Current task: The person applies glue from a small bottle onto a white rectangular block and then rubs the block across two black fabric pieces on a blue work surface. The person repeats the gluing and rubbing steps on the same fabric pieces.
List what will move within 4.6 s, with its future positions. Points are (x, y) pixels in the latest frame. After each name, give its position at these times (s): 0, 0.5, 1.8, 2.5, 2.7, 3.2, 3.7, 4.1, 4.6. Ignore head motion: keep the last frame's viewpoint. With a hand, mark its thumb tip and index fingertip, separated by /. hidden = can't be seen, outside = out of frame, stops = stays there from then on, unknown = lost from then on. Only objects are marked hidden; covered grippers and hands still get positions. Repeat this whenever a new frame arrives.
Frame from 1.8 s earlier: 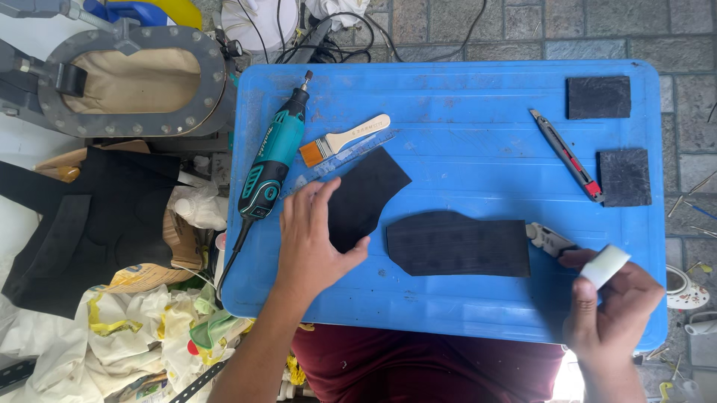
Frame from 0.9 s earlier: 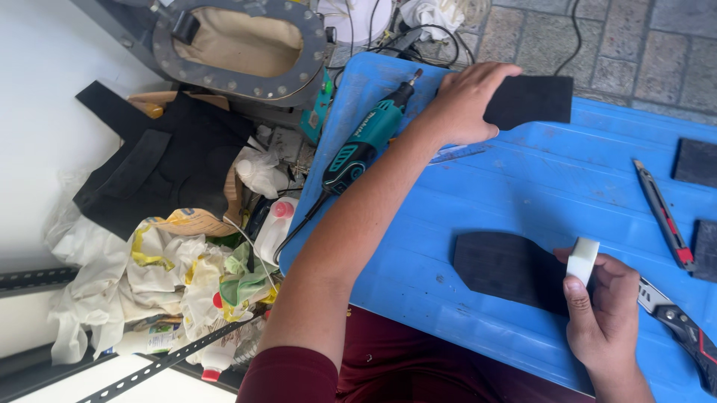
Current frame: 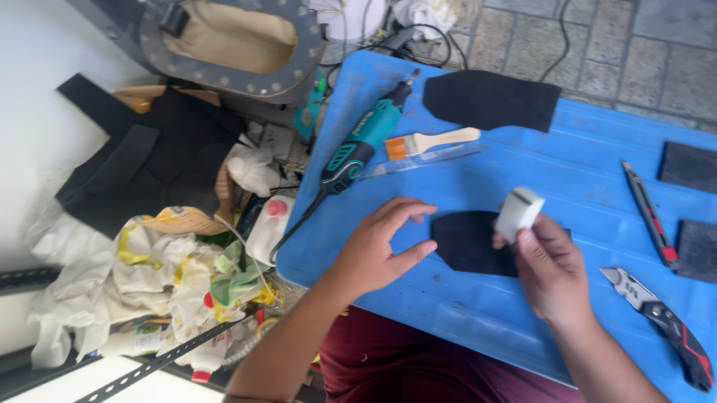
white rectangular block: (519, 214) (365, 230) (339, 261) (365, 201) (377, 177) (487, 174) (508, 170) (492, 161) (494, 162)
small glue bottle: hidden hidden outside outside outside outside (646, 242) (650, 141) (627, 135)
left hand: (434, 249)/(434, 208) (360, 249)/(368, 226) (319, 264)/(333, 258) (345, 194)/(355, 196) (357, 175)/(368, 181) (483, 158)/(475, 162) (498, 187)/(502, 151) (484, 178)/(483, 149) (484, 179)/(482, 150)
right hand: (525, 236)/(512, 211) (366, 260)/(371, 232) (305, 62)/(313, 28) outside outside outside (621, 251)/(678, 199) (623, 162)/(653, 111) (624, 161)/(637, 120)

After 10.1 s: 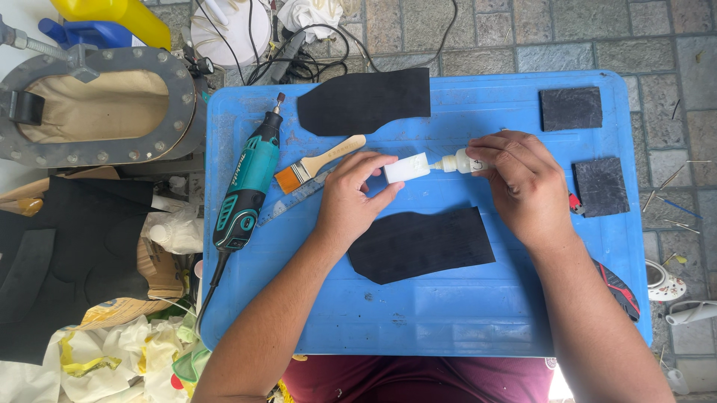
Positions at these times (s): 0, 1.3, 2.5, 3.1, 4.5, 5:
black shaped fabric piece: (420, 244) (420, 244) (420, 244) (420, 244) (429, 246) (421, 201)
white rectangular block: (407, 168) (408, 171) (392, 172) (379, 182) (408, 159) (413, 173)
small glue bottle: (466, 161) (467, 156) (330, 122) (295, 140) stops
left hand: (402, 185)/(396, 161) (401, 188)/(398, 162) (394, 187)/(379, 164) (390, 190)/(376, 170) (404, 239)/(362, 206) (386, 243)/(366, 212)
right hand: (479, 167)/(474, 151) (475, 163)/(473, 147) (335, 142)/(317, 111) (302, 159)/(283, 119) (417, 166)/(418, 161) (424, 189)/(423, 164)

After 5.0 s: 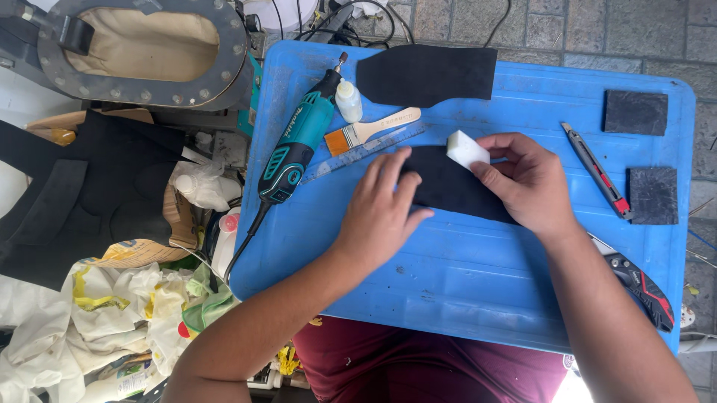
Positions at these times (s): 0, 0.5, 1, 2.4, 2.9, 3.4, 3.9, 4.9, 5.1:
white rectangular block: (467, 151) (419, 150) (429, 151) (585, 164) (422, 166) (468, 170) (567, 188) (433, 179) (462, 181)
left hand: (429, 217)/(415, 182) (437, 228)/(434, 195) (436, 230)/(435, 195) (441, 231)/(440, 197) (438, 234)/(434, 198) (437, 236)/(434, 201) (421, 234)/(436, 201) (428, 245)/(435, 206) (429, 245)/(435, 207)
right hand: (476, 169)/(479, 144) (431, 162)/(425, 135) (442, 166)/(436, 141) (591, 179)/(601, 153) (433, 183)/(429, 160) (481, 189)/(478, 165) (576, 204)/(579, 181) (445, 197)/(441, 174) (474, 199)/(471, 177)

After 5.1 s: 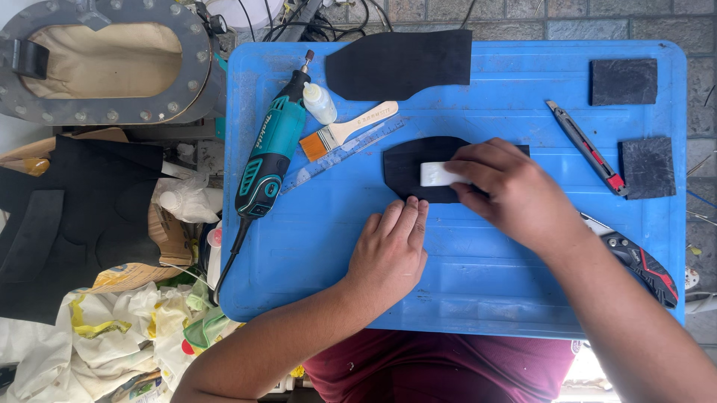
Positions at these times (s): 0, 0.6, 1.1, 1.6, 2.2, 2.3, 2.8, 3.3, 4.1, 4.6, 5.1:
white rectangular block: (444, 174) (568, 171) (414, 185) (412, 183) (471, 185) (499, 183) (565, 175) (574, 188) (406, 172) (468, 168) (575, 165)
left hand: (418, 242)/(420, 202) (416, 236)/(425, 201) (386, 160)/(394, 137) (390, 172)/(395, 141) (392, 173)/(396, 141) (393, 173)/(398, 140) (392, 175)/(396, 141) (392, 176)/(395, 142) (424, 207)/(395, 143) stops
right hand: (458, 192)/(452, 170) (580, 190)/(584, 166) (427, 201)/(422, 179) (423, 198)/(418, 177) (485, 204)/(479, 181) (514, 202)/(508, 179) (578, 193)/(584, 167) (579, 206)/(585, 180) (417, 186)/(410, 164) (482, 187)/(478, 165) (583, 181)/(588, 154)

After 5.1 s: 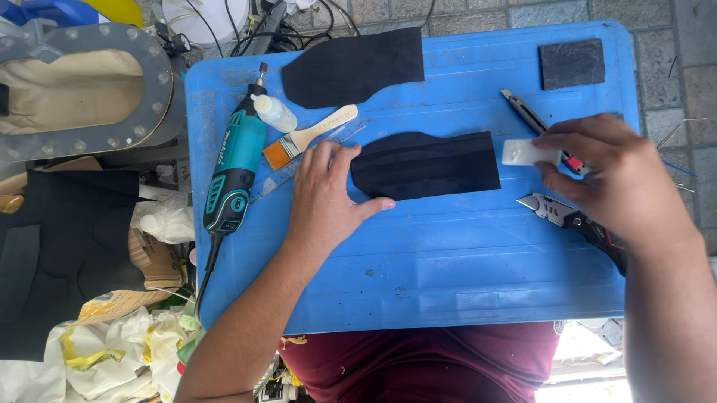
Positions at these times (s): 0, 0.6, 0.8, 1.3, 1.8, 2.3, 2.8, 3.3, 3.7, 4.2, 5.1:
black shaped fabric piece: (353, 67) (353, 67) (353, 67) (353, 67) (353, 67) (353, 67) (353, 67) (353, 67) (353, 67) (362, 53) (420, 230)
black shaped fabric piece: (425, 166) (425, 166) (425, 166) (425, 166) (425, 166) (425, 166) (425, 166) (425, 166) (424, 136) stops
white rectangular block: (530, 152) (364, 164) (375, 161) (460, 159) (496, 145) (365, 147) (438, 141) (505, 131) (466, 142) (510, 121) (439, 185)
left hand: (395, 208)/(359, 151) (391, 209)/(339, 131) (390, 212)/(358, 141) (393, 210)/(363, 150) (395, 208)/(355, 145) (391, 206)/(340, 145) (394, 207)/(360, 141) (396, 205)/(362, 145) (404, 170)/(354, 109) (378, 88)/(365, 14) (349, 239)/(334, 219)
right hand: (540, 167)/(539, 140) (375, 178)/(367, 157) (391, 177)/(381, 154) (475, 177)/(470, 153) (515, 164)/(519, 139) (380, 162)/(370, 139) (453, 156)/(447, 134) (515, 152)/(529, 124) (483, 159)/(505, 124) (524, 142)/(551, 116) (453, 204)/(462, 181)

